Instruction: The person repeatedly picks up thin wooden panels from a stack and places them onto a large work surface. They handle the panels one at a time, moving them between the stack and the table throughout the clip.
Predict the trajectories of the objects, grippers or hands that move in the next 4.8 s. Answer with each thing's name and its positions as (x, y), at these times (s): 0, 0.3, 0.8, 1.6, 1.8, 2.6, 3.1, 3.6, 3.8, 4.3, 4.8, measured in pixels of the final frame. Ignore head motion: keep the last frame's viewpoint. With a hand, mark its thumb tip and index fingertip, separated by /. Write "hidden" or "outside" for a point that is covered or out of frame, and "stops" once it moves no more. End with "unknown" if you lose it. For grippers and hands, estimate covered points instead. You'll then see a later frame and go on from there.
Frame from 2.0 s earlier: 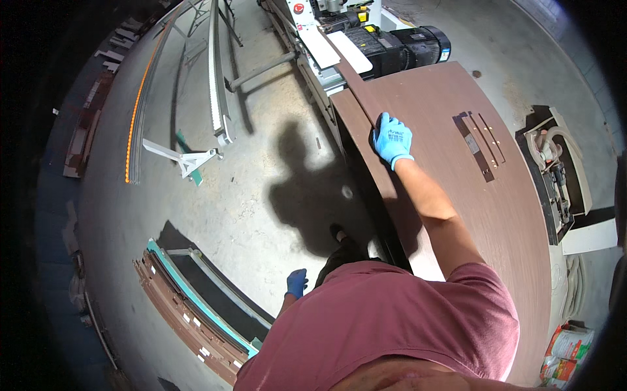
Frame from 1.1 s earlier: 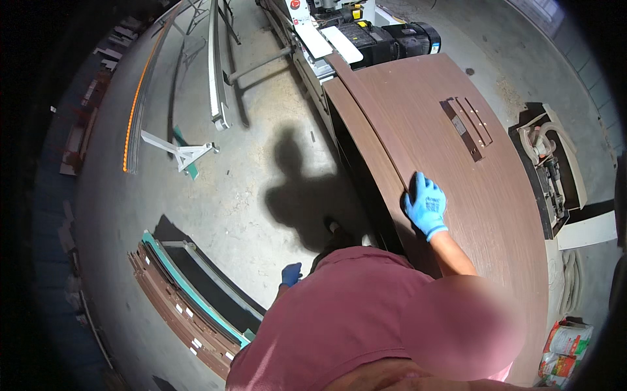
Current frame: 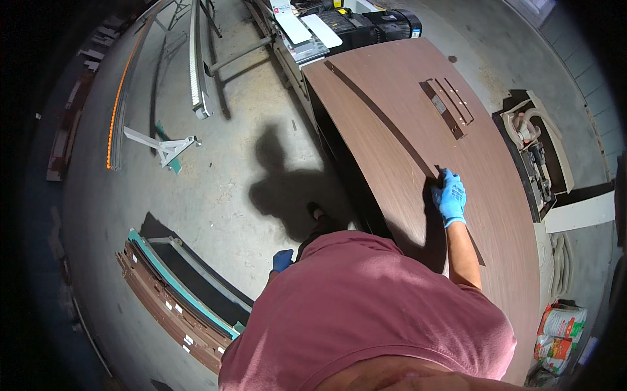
long brown wooden strip: (419, 156) (426, 163) (424, 153) (394, 141) (399, 145) (405, 169) (415, 188) (425, 184) (426, 184) (430, 177) (447, 212)
left hand: (290, 250)/(289, 252) (294, 244)/(293, 244) (291, 252)/(291, 256) (300, 267)/(303, 273) (302, 273)/(306, 276) (327, 307)/(332, 310) (324, 303)/(327, 308) (318, 305)/(321, 311) (320, 307)/(322, 312) (322, 306)/(319, 310) (327, 305)/(319, 306)
right hand: (434, 184)/(439, 172) (436, 187)/(445, 182) (437, 178)/(445, 179) (439, 173)/(448, 176) (440, 170)/(450, 173) (438, 155)/(444, 155) (436, 168)/(441, 166) (437, 174)/(444, 167) (437, 175)/(442, 169) (438, 171)/(443, 168) (398, 156)/(409, 132)

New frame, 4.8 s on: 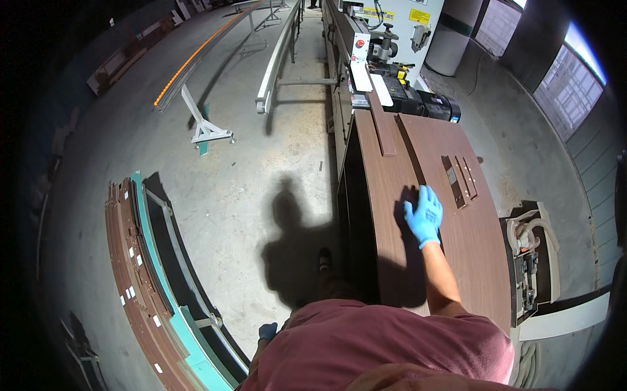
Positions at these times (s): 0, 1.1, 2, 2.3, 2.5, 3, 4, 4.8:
long brown wooden strip: (381, 121) (397, 184) (413, 220) (425, 228) (428, 229) (433, 231) (428, 221) (426, 210)
left hand: (283, 328)/(276, 326) (276, 311)/(277, 314) (276, 312)/(275, 316) (279, 310)/(277, 311) (279, 310)/(278, 311) (280, 314)/(279, 312) (279, 309)/(280, 312) (284, 309)/(283, 316)
right hand: (408, 204)/(423, 187) (400, 239)/(411, 227) (415, 254)/(429, 246) (427, 264)/(439, 261) (430, 263)/(441, 262) (435, 261)/(451, 242) (438, 246)/(448, 237) (437, 236)/(449, 229)

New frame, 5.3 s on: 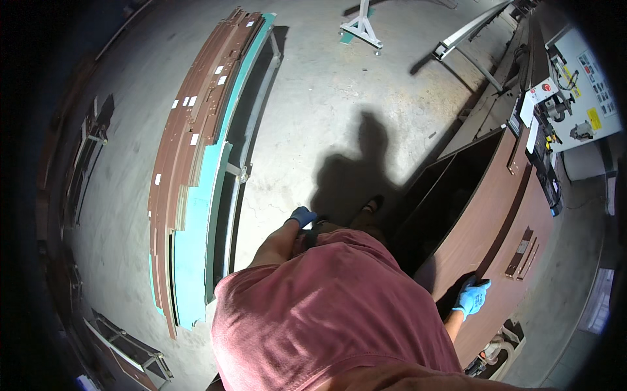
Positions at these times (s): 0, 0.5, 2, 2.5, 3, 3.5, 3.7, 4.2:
brown wooden strip with white label: (518, 151) (518, 151) (496, 223) (499, 233) (505, 230) (502, 230) stops
right hand: (476, 275)/(486, 281) (483, 245)/(502, 244) (457, 260)/(477, 262) (472, 260)/(477, 267) (484, 256)/(486, 260) (482, 253)/(495, 263) stops

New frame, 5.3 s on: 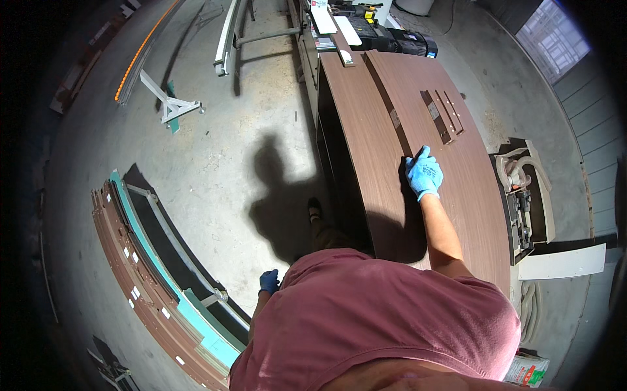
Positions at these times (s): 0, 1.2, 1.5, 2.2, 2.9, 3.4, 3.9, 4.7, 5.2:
long brown wooden strip: (341, 45) (355, 79) (371, 109) (382, 148) (398, 156) (404, 161) (408, 158) stops
right hand: (408, 159)/(426, 154) (372, 126)/(378, 123) (388, 169)/(396, 157) (386, 184)/(397, 168) (408, 198)/(422, 182) (408, 187)/(428, 163) (411, 178)/(428, 158) stops

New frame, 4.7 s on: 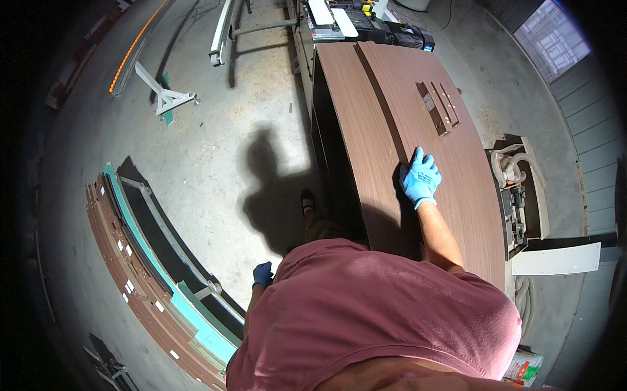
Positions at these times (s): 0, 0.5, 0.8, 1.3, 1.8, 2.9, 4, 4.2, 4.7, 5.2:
long brown wooden strip with drilled holes: hidden (338, 33) (338, 33) (338, 33) (354, 53) (369, 113) (418, 128) (414, 128) (371, 134) (171, 278)
left hand: (272, 260)/(270, 261) (272, 259)/(271, 261) (272, 259)/(271, 261) (272, 259)/(271, 260) (271, 260)/(270, 262) (274, 257)/(271, 257) (386, 155)/(381, 129) (388, 153)/(383, 128) (362, 136)/(360, 135) (241, 192)/(247, 188)
right hand: (405, 167)/(422, 150) (406, 166)/(422, 151) (406, 167)/(422, 151) (406, 167)/(423, 149) (352, 99)/(363, 80) (381, 193)/(389, 173) (401, 193)/(433, 169) (400, 187)/(430, 164) (403, 225)/(412, 205) (353, 247)/(334, 217)

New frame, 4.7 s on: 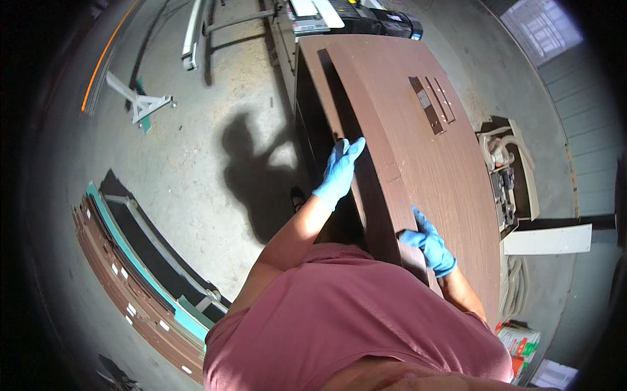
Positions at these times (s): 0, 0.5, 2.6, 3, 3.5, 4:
long brown wooden strip with drilled holes: (389, 181) (220, 288) outside outside outside outside
left hand: (356, 142)/(352, 139) (231, 217)/(237, 211) outside/(285, 389) stops
right hand: (404, 237)/(410, 211) (357, 265)/(333, 234) (221, 353)/(224, 350) stops

